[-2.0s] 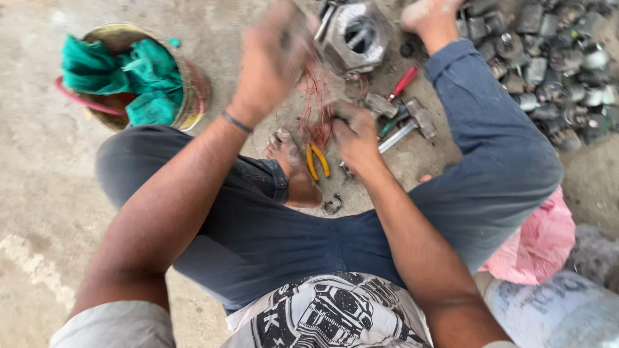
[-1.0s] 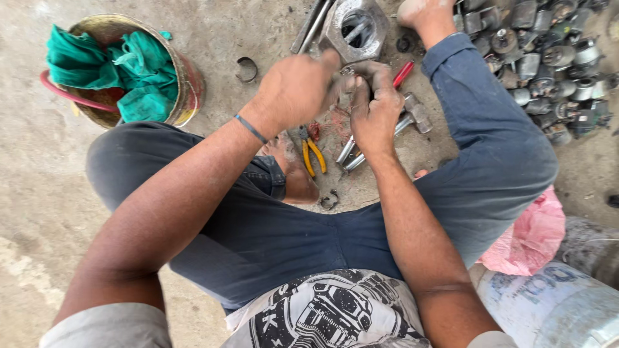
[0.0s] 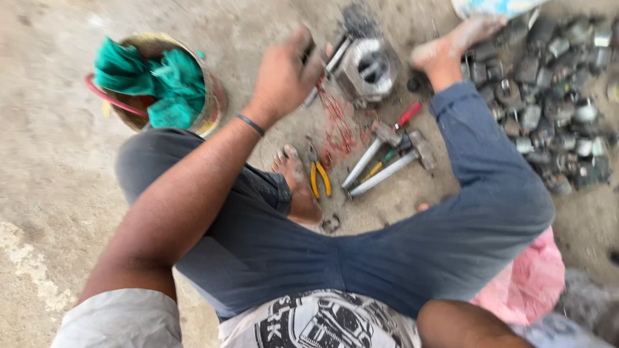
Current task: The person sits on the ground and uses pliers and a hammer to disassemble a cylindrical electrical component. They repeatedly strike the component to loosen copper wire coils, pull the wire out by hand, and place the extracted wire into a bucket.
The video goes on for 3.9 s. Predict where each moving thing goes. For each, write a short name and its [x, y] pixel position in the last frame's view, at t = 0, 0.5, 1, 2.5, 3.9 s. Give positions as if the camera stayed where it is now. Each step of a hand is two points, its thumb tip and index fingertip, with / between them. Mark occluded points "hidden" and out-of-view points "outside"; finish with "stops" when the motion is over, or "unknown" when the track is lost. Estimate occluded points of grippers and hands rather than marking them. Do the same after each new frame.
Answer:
copper-wound motor armature: [309, 53] [320, 46] [338, 77] [400, 33] outside
tangle of copper wire: [339, 126] [336, 125] [327, 136] [372, 123] [362, 111]
left hand: [326, 50]/[306, 53] [333, 53]/[314, 45] [358, 89]/[336, 64] [420, 35]/[398, 30] outside
right hand: [450, 109]/[459, 108] [436, 23]/[447, 17] [336, 110]/[346, 104] [454, 124]/[458, 115] [388, 107]/[384, 93]

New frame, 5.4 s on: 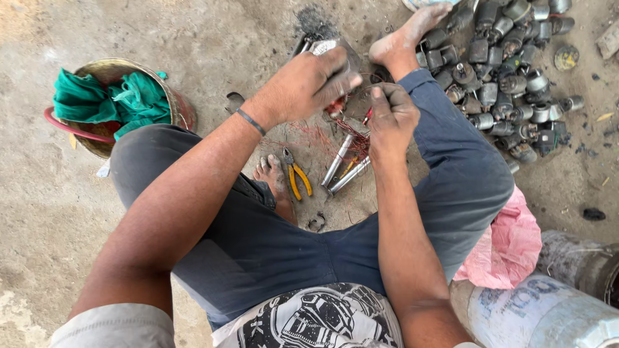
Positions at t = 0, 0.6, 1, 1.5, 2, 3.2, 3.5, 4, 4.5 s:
copper-wound motor armature: [338, 100] [309, 64] [322, 82] [343, 105] [306, 72] [298, 55] [308, 69] [327, 96] [326, 112]
tangle of copper wire: [334, 140] [328, 115] [309, 125] [324, 141] [308, 138] [278, 139] [300, 132] [289, 147] [292, 153]
left hand: [353, 76]/[333, 73] [313, 35]/[295, 42] [328, 52]/[308, 61] [362, 96]/[351, 74] [314, 36]/[293, 47] [310, 28]/[301, 25] [321, 46]/[299, 47] [340, 87]/[320, 72] [346, 92]/[328, 79]
right hand: [373, 92]/[369, 94] [382, 98]/[391, 90] [321, 108]/[330, 109] [376, 94]/[376, 109] [348, 103]/[350, 116] [323, 121]/[322, 128] [369, 106]/[371, 101] [348, 108]/[349, 101] [338, 115]/[337, 110]

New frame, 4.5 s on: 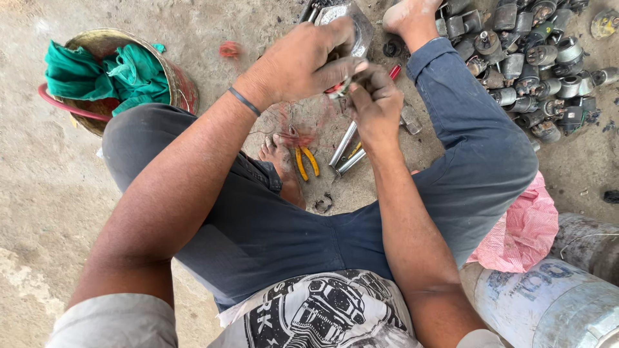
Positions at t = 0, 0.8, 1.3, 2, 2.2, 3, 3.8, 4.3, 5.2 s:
copper-wound motor armature: [336, 85] [335, 59] [308, 14] [337, 56] [340, 74] [336, 55] [303, 12] [337, 51] [331, 49]
tangle of copper wire: [298, 130] [311, 123] [305, 93] [316, 122] [290, 131] [312, 120] [311, 86] [311, 120] [310, 114]
left hand: [357, 62]/[338, 47] [347, 31]/[315, 25] outside [356, 39]/[326, 25] [362, 66]/[341, 49] [353, 31]/[324, 18] outside [357, 45]/[330, 23] [347, 18]/[318, 14]
right hand: [348, 89]/[347, 83] [329, 82]/[339, 80] [357, 86]/[350, 85] [344, 81]/[348, 79] [373, 77]/[376, 69] [338, 79]/[344, 76] [397, 72]/[396, 63] [350, 77]/[352, 76] [337, 77]/[347, 72]

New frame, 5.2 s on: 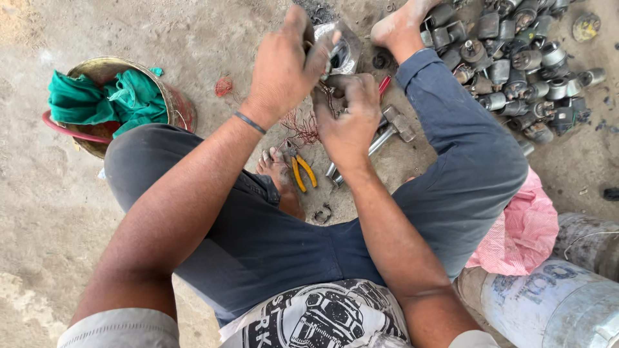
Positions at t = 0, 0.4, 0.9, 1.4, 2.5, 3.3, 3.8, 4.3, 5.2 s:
copper-wound motor armature: [319, 66] [324, 92] [301, 46] [327, 90] [327, 91] [314, 70] [319, 83] [309, 59] [317, 64]
tangle of copper wire: [302, 128] [296, 141] [303, 119] [295, 143] [298, 140] [294, 122] [299, 130] [308, 125] [301, 118]
left hand: [332, 37]/[305, 35] [334, 61]/[321, 52] [313, 20]/[289, 22] [343, 70]/[326, 53] [341, 64]/[323, 50] [318, 34]/[298, 52] [325, 51]/[305, 69] [323, 69]/[320, 42] [335, 40]/[300, 42]
right hand: [326, 92]/[335, 87] [364, 91]/[357, 86] [371, 84]/[373, 76] [365, 86]/[365, 79] [354, 89]/[355, 83] [311, 98]/[327, 83] [316, 99]/[331, 92] [368, 84]/[367, 70] [318, 89]/[331, 87]

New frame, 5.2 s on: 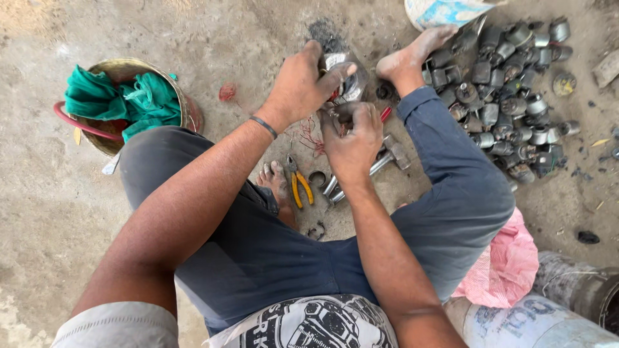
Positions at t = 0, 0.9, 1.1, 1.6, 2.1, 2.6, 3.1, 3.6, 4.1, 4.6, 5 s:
copper-wound motor armature: [332, 89] [312, 60] [336, 88] [339, 84] [329, 80] [342, 89] [316, 65] [333, 88] [338, 104] [313, 94] [309, 87]
tangle of copper wire: [311, 137] [308, 116] [319, 140] [331, 125] [322, 133] [335, 134] [313, 120] [309, 137] [300, 152] [296, 132] [293, 130]
left hand: [351, 70]/[317, 67] [332, 35]/[303, 45] [352, 66]/[318, 65] [351, 69]/[333, 63] [343, 58]/[314, 54] [356, 76]/[334, 68] [335, 43]/[307, 50] [334, 54]/[331, 63] [349, 72]/[343, 91] [309, 61]/[314, 79] [307, 58]/[301, 81]
right hand: [330, 112]/[343, 111] [394, 107]/[397, 99] [343, 112]/[354, 110] [370, 115]/[377, 120] [353, 112]/[360, 111] [384, 113]/[387, 115] [381, 110]/[390, 104] [337, 116]/[344, 103] [329, 126]/[328, 129] [282, 146]/[309, 111] [295, 146]/[300, 118]

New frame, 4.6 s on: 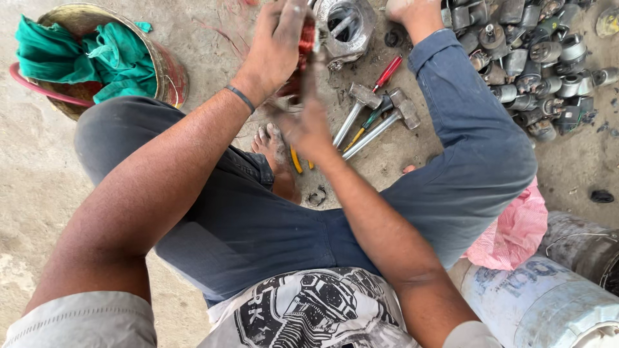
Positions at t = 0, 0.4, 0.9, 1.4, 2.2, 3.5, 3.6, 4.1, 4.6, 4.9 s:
copper-wound motor armature: [306, 41] [300, 33] [314, 58] [323, 68] [331, 50] stops
tangle of copper wire: [288, 89] [285, 87] [259, 85] [293, 100] [278, 37] stops
steel-handled hammer: [355, 111] [355, 111] [355, 111] [355, 111] [354, 114] [374, 44] [407, 10] [385, 59] [353, 55] [399, 52]
left hand: outside/[307, 22] outside/[291, 24] [318, 21]/[314, 35] [327, 88]/[325, 75] [318, 57]/[322, 33] [325, 69]/[319, 51] stops
right hand: [273, 106]/[302, 62] [287, 106]/[292, 71] [322, 78]/[331, 46] [324, 87]/[329, 57] [338, 125]/[361, 122] [377, 49]/[370, 69] [398, 36]/[389, 49] [381, 61]/[374, 83] [355, 65]/[355, 79] [394, 57]/[387, 77]

